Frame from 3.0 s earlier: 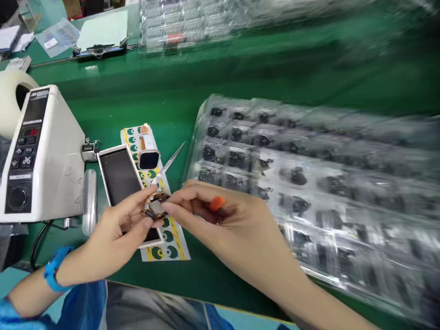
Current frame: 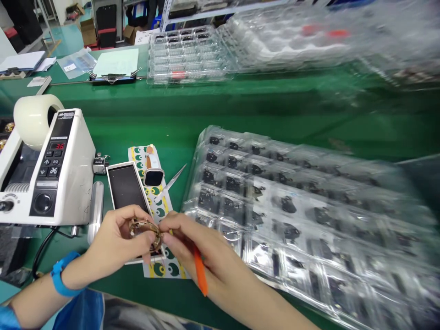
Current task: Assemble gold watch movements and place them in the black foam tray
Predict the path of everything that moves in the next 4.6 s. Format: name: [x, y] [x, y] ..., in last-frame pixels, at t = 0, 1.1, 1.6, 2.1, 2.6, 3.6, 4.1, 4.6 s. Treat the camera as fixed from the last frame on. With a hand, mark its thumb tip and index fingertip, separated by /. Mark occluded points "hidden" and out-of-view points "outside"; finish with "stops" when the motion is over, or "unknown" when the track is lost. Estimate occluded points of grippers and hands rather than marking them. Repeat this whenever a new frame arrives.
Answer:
gold watch case: [146, 234] [152, 247] [148, 258] [144, 267] [148, 282] [138, 272] hidden hidden
orange plastic pry stick: [198, 263] [192, 246] [186, 243] [181, 240] [171, 243] [172, 243] hidden hidden
left hand: [173, 237]/[152, 232] [145, 234]/[167, 220] [18, 240]/[45, 241] [40, 282]/[42, 309] [145, 247]/[129, 265] [115, 238]/[122, 240] unknown
right hand: [167, 231]/[161, 241] [159, 223]/[163, 251] unknown

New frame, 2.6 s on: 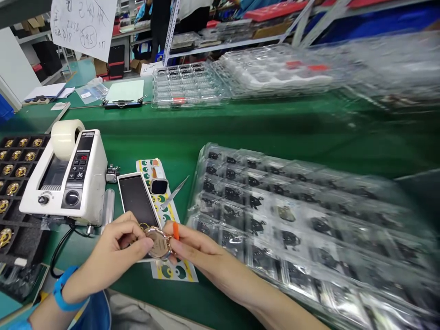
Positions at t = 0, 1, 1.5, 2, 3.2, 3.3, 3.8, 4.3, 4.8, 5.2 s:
gold watch case: [157, 243] [159, 242] hidden hidden [303, 141] stops
gold watch case: [5, 237] [5, 237] [5, 237] [7, 243] [145, 206] [144, 207] [152, 214] [147, 214] [147, 224] [157, 222]
orange plastic pry stick: [176, 233] [178, 235] hidden hidden [190, 256] [169, 247] [203, 254] [202, 247] [236, 261] [179, 235]
yellow plastic ring: hidden hidden hidden hidden [144, 208] [144, 209] [151, 215] [147, 215] [146, 224] [156, 224]
left hand: [155, 236]/[141, 254] [130, 229]/[136, 231] unknown

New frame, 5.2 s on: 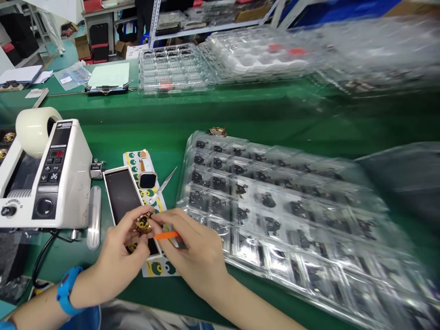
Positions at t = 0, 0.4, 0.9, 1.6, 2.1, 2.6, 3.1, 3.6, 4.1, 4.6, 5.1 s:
gold watch case: [143, 225] [141, 221] [118, 214] [112, 215] [100, 212] [129, 216] [145, 220] [148, 228] [141, 222] [144, 226] [143, 229]
orange plastic pry stick: [167, 236] [184, 249] [154, 254] [181, 275] [420, 207] [298, 213] [179, 218] [179, 226] [163, 226] [171, 273] [171, 243]
left hand: [145, 236]/[152, 210] [149, 235]/[149, 208] [120, 208]/[116, 210] [131, 219]/[119, 213] [128, 218]/[111, 211] [137, 218]/[131, 205] [145, 235]/[150, 207] [146, 235]/[155, 209] [149, 221]/[144, 213] [140, 224]/[141, 231] [148, 224]/[141, 213]
right hand: [156, 221]/[151, 223] [162, 233]/[165, 251] [151, 243]/[136, 248] [147, 279]/[154, 283] [406, 200]/[374, 204] unknown

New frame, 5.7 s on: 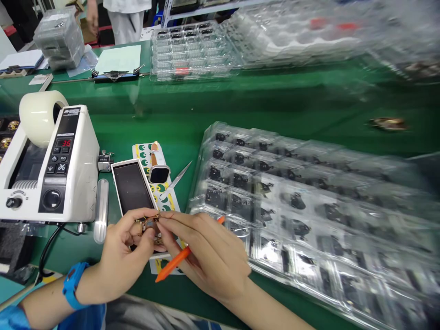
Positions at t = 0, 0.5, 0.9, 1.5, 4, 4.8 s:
gold watch case: [148, 228] [147, 227] [147, 226] [150, 225] [172, 227] [163, 235]
orange plastic pry stick: [188, 250] [187, 249] [185, 249] [185, 248] [217, 236] [194, 229]
left hand: [161, 227]/[161, 215] [153, 229]/[161, 217] [153, 227]/[159, 217] [159, 221]/[148, 218] [61, 268]/[61, 303] [160, 240]/[139, 261]
right hand: [163, 224]/[157, 223] [161, 225]/[156, 224] [161, 226]/[156, 226] [163, 223]/[162, 224] [189, 246]/[171, 240] [185, 236]/[177, 247]

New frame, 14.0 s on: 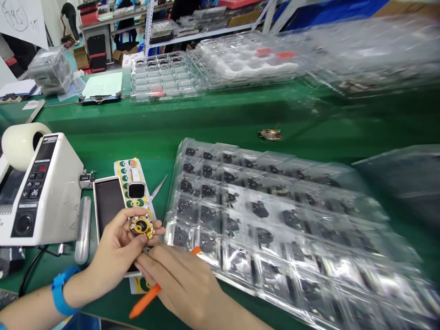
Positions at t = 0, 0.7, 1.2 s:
gold watch case: [142, 226] [136, 220] [138, 218]
orange plastic pry stick: [164, 283] [199, 255] [168, 266]
left hand: [153, 232]/[148, 214] [144, 226]/[140, 205] [142, 224]/[141, 203]
right hand: [157, 263]/[136, 257] [170, 235]/[163, 239] [160, 250]/[137, 238]

